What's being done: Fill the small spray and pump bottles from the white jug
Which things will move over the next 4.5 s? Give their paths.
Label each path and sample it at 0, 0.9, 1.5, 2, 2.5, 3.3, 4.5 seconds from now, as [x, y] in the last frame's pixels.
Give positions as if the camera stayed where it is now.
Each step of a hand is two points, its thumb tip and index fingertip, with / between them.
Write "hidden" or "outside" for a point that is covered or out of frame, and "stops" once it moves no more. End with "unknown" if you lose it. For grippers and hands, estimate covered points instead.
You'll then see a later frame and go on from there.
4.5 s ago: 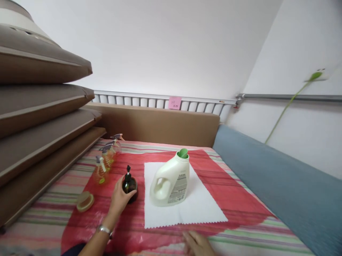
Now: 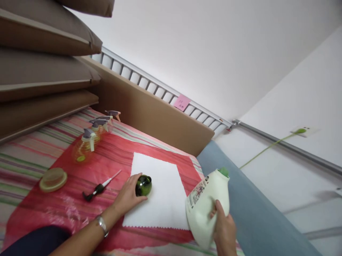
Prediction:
white detergent jug with green spout: [208, 208] [192, 220] [193, 216] [195, 215] [197, 214] stops
left hand: [145, 195]/[143, 174] [146, 199]/[145, 174] [147, 202]/[146, 176] [146, 202]/[144, 176] [147, 204]/[146, 179] [148, 206]/[147, 180] [149, 207]/[148, 179]
right hand: [215, 200]/[213, 209] [196, 212]/[196, 208] [194, 204]/[195, 198] [195, 203]/[197, 198] [195, 203]/[199, 198] [197, 203]/[202, 199] [199, 205]/[205, 201]

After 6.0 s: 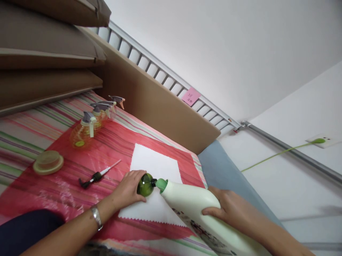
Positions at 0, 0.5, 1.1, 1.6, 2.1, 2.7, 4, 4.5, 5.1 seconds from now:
white detergent jug with green spout: [201, 216] [202, 216] [202, 216] [202, 216] [201, 216] hidden [184, 172] stops
dark green round bottle: [146, 185] [146, 185] [146, 185] [146, 185] [146, 185] [144, 183] [137, 166] [127, 152] [126, 150]
black pump head with tube: [96, 176] [96, 176] [96, 176] [96, 176] [96, 176] [96, 176] [96, 176] [96, 176] [106, 195]
left hand: [146, 202]/[148, 173] [146, 202]/[148, 173] [146, 202]/[148, 174] [147, 202]/[149, 173] [146, 202]/[149, 175] [145, 198]/[146, 170] [140, 181]/[135, 155] [129, 163]/[122, 141] [127, 160]/[120, 138]

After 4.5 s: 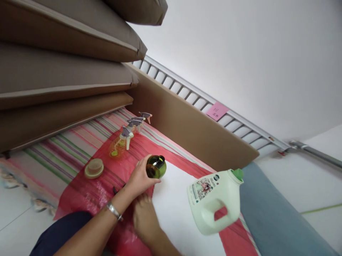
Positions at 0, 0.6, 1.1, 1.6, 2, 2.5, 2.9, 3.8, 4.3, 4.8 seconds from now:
dark green round bottle: [156, 167] [155, 165] [171, 199] [171, 206] stops
black pump head with tube: [116, 191] [133, 208] [232, 208] [209, 206] [185, 201] stops
left hand: [158, 179]/[153, 155] [157, 176]/[151, 153] [167, 215]/[170, 183] [168, 224]/[172, 190] [168, 224]/[171, 190] [168, 224]/[171, 189] [169, 223]/[171, 189] [169, 226]/[170, 190] stops

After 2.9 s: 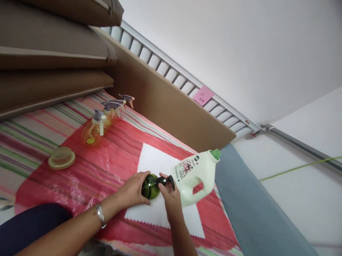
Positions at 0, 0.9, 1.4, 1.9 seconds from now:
black pump head with tube: [165, 181] [160, 182] [160, 184] [158, 184]

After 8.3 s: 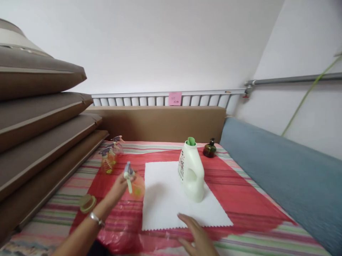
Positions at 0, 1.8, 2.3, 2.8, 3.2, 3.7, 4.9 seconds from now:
white detergent jug with green spout: [191, 171] [191, 171] [191, 171] [191, 171] [191, 171] [191, 171] [207, 185]
yellow translucent spray bottle: [136, 188] hidden [170, 217] [164, 214] [158, 204] [158, 205] [157, 206]
grey trigger spray head with tube: [128, 173] hidden [158, 193] [102, 179] [140, 185] [144, 183] [145, 183]

